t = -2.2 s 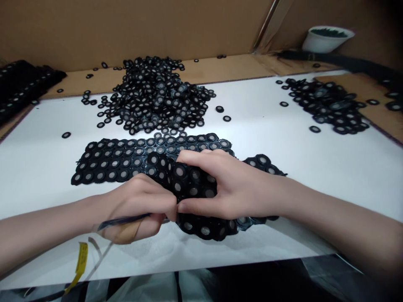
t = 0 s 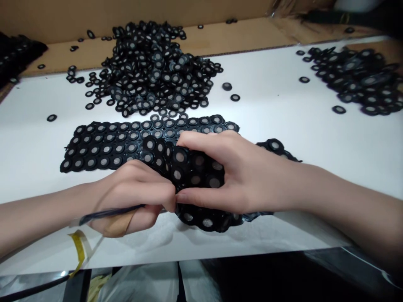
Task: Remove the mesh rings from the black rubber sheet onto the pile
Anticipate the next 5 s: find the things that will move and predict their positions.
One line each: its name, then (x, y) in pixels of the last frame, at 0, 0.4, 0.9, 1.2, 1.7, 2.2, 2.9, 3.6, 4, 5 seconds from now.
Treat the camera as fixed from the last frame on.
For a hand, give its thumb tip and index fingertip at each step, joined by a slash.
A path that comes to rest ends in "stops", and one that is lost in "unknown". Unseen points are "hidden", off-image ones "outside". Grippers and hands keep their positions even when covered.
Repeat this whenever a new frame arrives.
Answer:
left hand: (163, 214)/(169, 219) (159, 211)/(166, 222) (156, 209)/(168, 221) (158, 208)/(168, 223) (159, 208)/(168, 223) stops

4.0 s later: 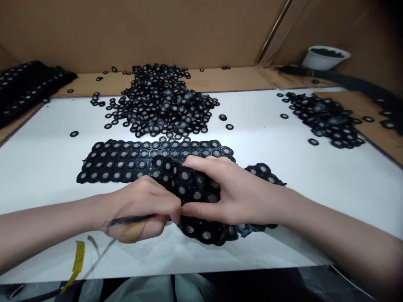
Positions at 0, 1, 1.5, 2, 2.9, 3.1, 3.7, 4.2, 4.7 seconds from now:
left hand: (167, 221)/(171, 232) (169, 221)/(173, 232) (166, 224)/(171, 233) (168, 219)/(173, 231) (169, 221)/(177, 229) stops
right hand: (183, 210)/(187, 186) (183, 209)/(189, 187) (185, 207)/(192, 188) (186, 207)/(194, 189) (189, 205)/(200, 190) stops

